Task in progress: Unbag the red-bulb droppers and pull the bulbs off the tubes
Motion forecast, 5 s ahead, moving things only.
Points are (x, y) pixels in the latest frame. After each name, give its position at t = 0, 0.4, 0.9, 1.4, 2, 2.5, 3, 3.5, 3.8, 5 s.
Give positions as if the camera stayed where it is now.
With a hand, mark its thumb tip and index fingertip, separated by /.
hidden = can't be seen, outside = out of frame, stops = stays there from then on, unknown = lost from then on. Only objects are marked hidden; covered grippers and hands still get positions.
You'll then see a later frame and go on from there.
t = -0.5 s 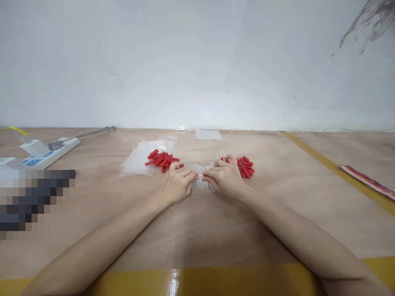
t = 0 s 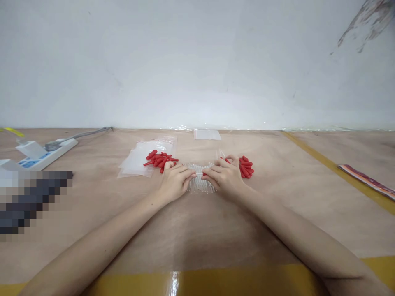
red rubber bulb: (204, 174) (203, 181) (200, 176) (199, 177) (218, 163) (259, 150) (245, 154) (245, 158) hidden hidden
clear dropper tube: (197, 174) (196, 180) (195, 175) (195, 178) (191, 166) (185, 169) (187, 175) hidden hidden hidden
dropper with red bulb: hidden (226, 160) (226, 160) (226, 160) (226, 160) (226, 160) (226, 160) (226, 160) (227, 160) (199, 177)
left hand: (194, 174)/(195, 176) (192, 176)/(194, 178) (191, 175)/(190, 183) (193, 178)/(192, 183) (178, 168)/(181, 169) (181, 175)/(187, 174) (186, 178)/(190, 171) (185, 176)/(189, 174) (185, 175)/(189, 169) (192, 178)/(193, 177)
right hand: (204, 175)/(205, 174) (201, 182)/(209, 190) (205, 173)/(202, 174) (198, 180)/(204, 181) (222, 162)/(218, 164) (258, 154)/(259, 151) (246, 157)/(249, 157) (248, 153)/(251, 155) (232, 156)/(235, 158) (200, 178)/(202, 176)

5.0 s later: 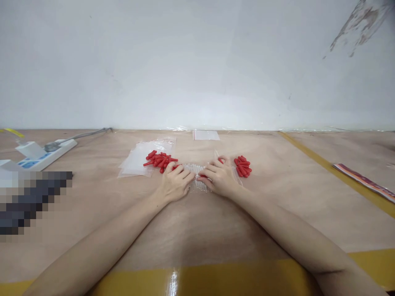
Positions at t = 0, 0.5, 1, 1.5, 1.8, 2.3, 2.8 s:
dropper with red bulb: (198, 177) (199, 178) (201, 179) (200, 178) (199, 177) (199, 165) (195, 167)
left hand: (191, 177)/(192, 177) (193, 181)/(189, 183) (193, 181)/(189, 184) (192, 181)/(188, 183) (192, 179)/(187, 182) (194, 172)/(194, 181) (194, 174)/(193, 162)
right hand: (199, 177)/(202, 176) (202, 180)/(203, 179) (203, 181)/(202, 180) (203, 180)/(202, 179) (200, 174)/(203, 183) (200, 169)/(200, 172) (202, 166)/(200, 175)

